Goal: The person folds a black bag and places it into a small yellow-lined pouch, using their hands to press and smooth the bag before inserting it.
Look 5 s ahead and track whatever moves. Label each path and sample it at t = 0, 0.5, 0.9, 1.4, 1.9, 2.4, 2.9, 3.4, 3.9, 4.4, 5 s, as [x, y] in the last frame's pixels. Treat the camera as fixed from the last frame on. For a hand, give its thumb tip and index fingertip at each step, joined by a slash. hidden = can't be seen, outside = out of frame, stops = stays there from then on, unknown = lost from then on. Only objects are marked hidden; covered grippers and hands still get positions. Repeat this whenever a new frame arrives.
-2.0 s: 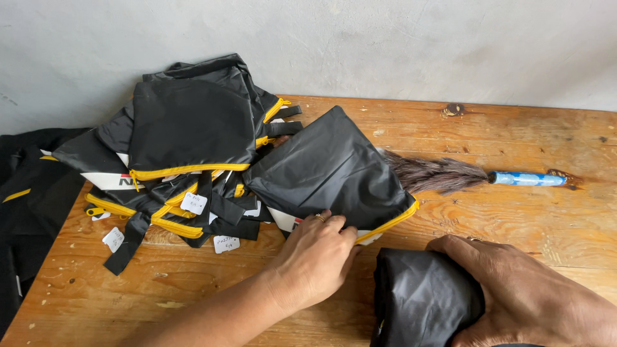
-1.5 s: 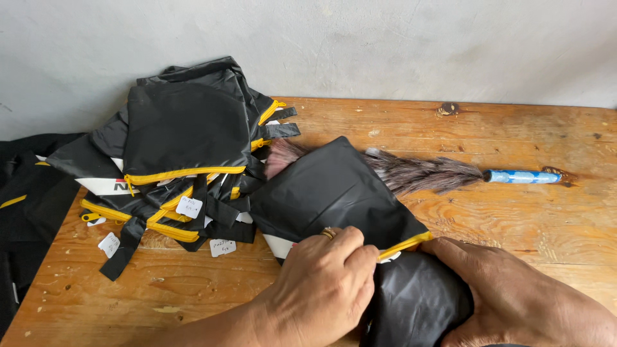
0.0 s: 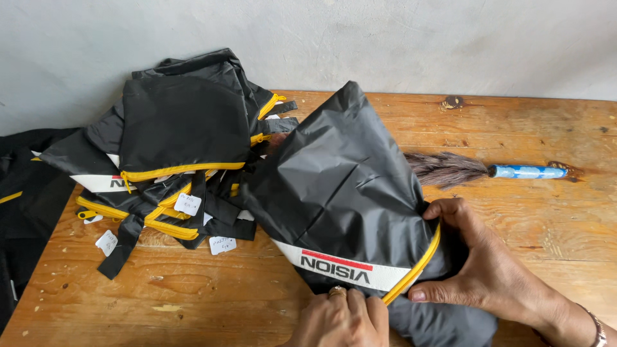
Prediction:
black pouch with yellow zipper: [342, 198] [408, 137] [407, 140] [399, 160] [394, 160] [399, 170] [398, 171] [414, 186] [443, 216] [410, 217] [380, 194]
folded black bag: [434, 294] [430, 283] [430, 285] [430, 296] [435, 297] [449, 299] [442, 301] hidden hidden hidden hidden
left hand: [360, 305]/[362, 328] [342, 247]/[283, 193] [384, 247]/[382, 231] [354, 229]/[372, 217] [323, 210]/[358, 203] [358, 262]/[376, 243] [374, 331]/[387, 261] outside/[443, 265] [390, 277]/[391, 223] [362, 277]/[361, 219] [382, 291]/[339, 195]
right hand: [416, 302]/[428, 224] [447, 291]/[478, 207] [442, 287]/[476, 207] [452, 313]/[470, 217] [457, 317]/[475, 216] [474, 307]/[494, 202] [459, 272]/[497, 219] [470, 289]/[505, 249] [442, 295]/[444, 282] [384, 260]/[388, 225] [410, 247]/[429, 261]

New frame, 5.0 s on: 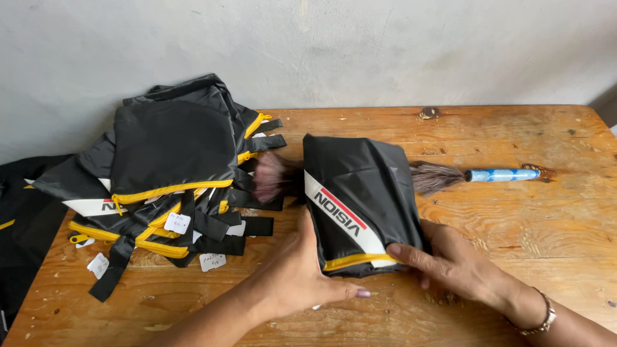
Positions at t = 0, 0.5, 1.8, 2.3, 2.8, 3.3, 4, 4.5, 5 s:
black pouch with yellow zipper: [362, 202] [359, 210] [357, 250] [409, 307] [453, 322] [424, 292] [416, 295] [416, 301] [421, 294]
folded black bag: hidden hidden hidden hidden [506, 319] [442, 288] [423, 312] [417, 331] [426, 305]
left hand: [366, 295]/[323, 205] [343, 298]/[330, 269] unknown
right hand: [394, 252]/[414, 265] [373, 299]/[377, 234] [421, 263]/[413, 228] outside/[435, 340] [507, 329]/[537, 273] outside/[453, 259] [455, 324]/[433, 277] [439, 336]/[426, 306] [411, 327]/[396, 309]

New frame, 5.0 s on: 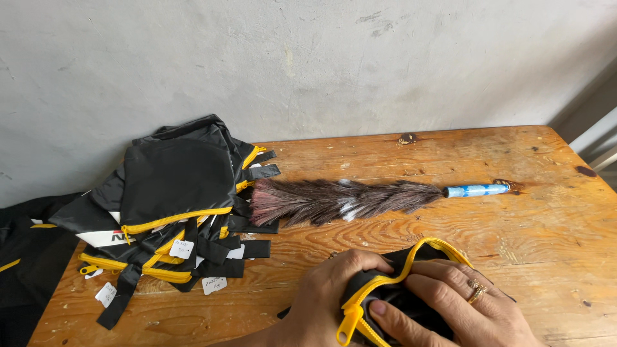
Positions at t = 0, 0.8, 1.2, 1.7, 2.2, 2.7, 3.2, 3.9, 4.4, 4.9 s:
black pouch with yellow zipper: [395, 294] [404, 287] [403, 289] [385, 280] [392, 285] [386, 277] [395, 294] [401, 285] [393, 286] [398, 288]
folded black bag: [400, 304] [382, 289] [388, 274] [395, 257] [389, 288] [378, 277] [397, 293] [413, 273] [391, 285] [407, 276]
left hand: [391, 318]/[389, 277] [393, 329]/[396, 266] [384, 297]/[397, 264] [354, 267]/[372, 254] [399, 346]/[382, 256] [403, 307]/[376, 258] [414, 339]/[401, 273] [398, 299]/[389, 259] [401, 306]/[382, 248] [395, 297]/[392, 259]
right hand: [389, 325]/[373, 307] [394, 336]/[386, 300] [387, 335]/[385, 302] [400, 319]/[412, 253] [422, 323]/[406, 272] [394, 315]/[398, 267] [407, 344]/[386, 305] [403, 334]/[422, 244] [399, 327]/[399, 261] [397, 329]/[406, 247]

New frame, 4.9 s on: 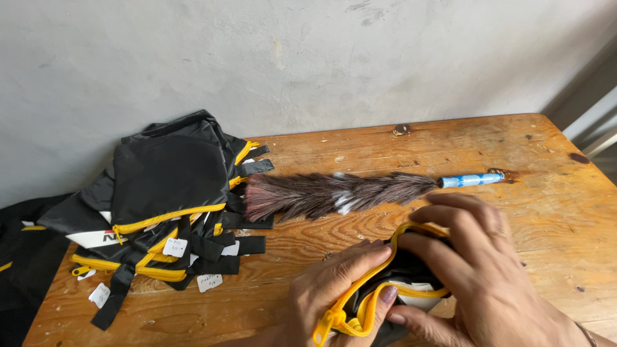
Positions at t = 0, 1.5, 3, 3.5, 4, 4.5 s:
black pouch with yellow zipper: [393, 284] [434, 275] [409, 275] [404, 292] [398, 286] [401, 292]
folded black bag: [403, 272] [443, 266] [425, 262] [427, 302] [417, 283] [416, 298]
left hand: [390, 294]/[387, 255] [391, 324]/[414, 279] [404, 308]/[397, 247] [397, 334]/[409, 268] [392, 319]/[394, 245] [403, 340]/[407, 264]
right hand: [393, 326]/[402, 242] outside/[409, 346] [460, 288]/[447, 278] [430, 331]/[415, 291] [419, 308]/[414, 255] [424, 308]/[422, 308]

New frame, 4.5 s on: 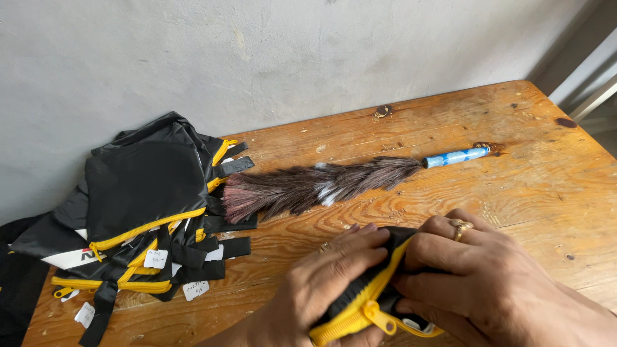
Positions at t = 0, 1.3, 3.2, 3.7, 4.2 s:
black pouch with yellow zipper: [378, 289] [356, 228] [376, 274] stops
folded black bag: [393, 294] hidden [376, 276] [376, 280] [371, 283]
left hand: [381, 340]/[383, 258] [368, 246]/[350, 224] [377, 294]/[364, 235] [410, 289]/[425, 274] [397, 299]/[383, 243]
right hand: [400, 305]/[401, 302] [410, 225]/[412, 233] [398, 329]/[385, 231] [404, 322]/[378, 244] [413, 294]/[372, 261]

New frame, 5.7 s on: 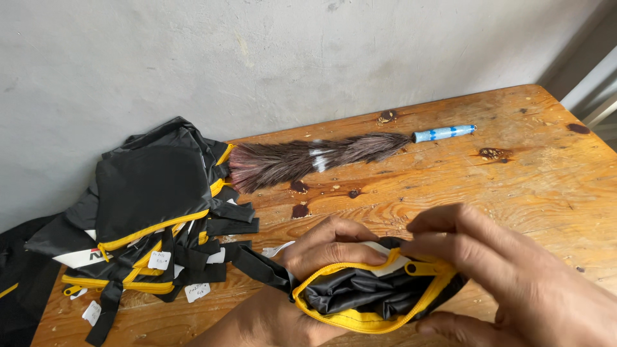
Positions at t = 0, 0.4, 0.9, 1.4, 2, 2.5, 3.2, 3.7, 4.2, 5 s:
black pouch with yellow zipper: [376, 287] [372, 286] [385, 253] [362, 262] [370, 279] [369, 266] [364, 271] [365, 276] [365, 276] [374, 263]
folded black bag: [362, 292] [353, 283] [376, 216] [355, 231] [375, 274] [374, 268] [369, 265] [371, 278] [377, 267] [385, 250]
left hand: [382, 318]/[384, 269] [371, 307]/[377, 252] [367, 299]/[343, 239] [372, 277]/[335, 215] [353, 332]/[378, 232] [375, 307]/[371, 226] [370, 307]/[375, 241] [376, 316]/[381, 247] [380, 302]/[381, 255] [373, 297]/[368, 235]
right hand: [426, 325]/[402, 258] [411, 305]/[409, 285] [410, 269]/[428, 281] [397, 346]/[373, 280] [381, 313]/[370, 249] [374, 301]/[371, 246] [395, 310]/[360, 284] [383, 316]/[371, 286] [387, 298]/[366, 280] [396, 298]/[395, 279]

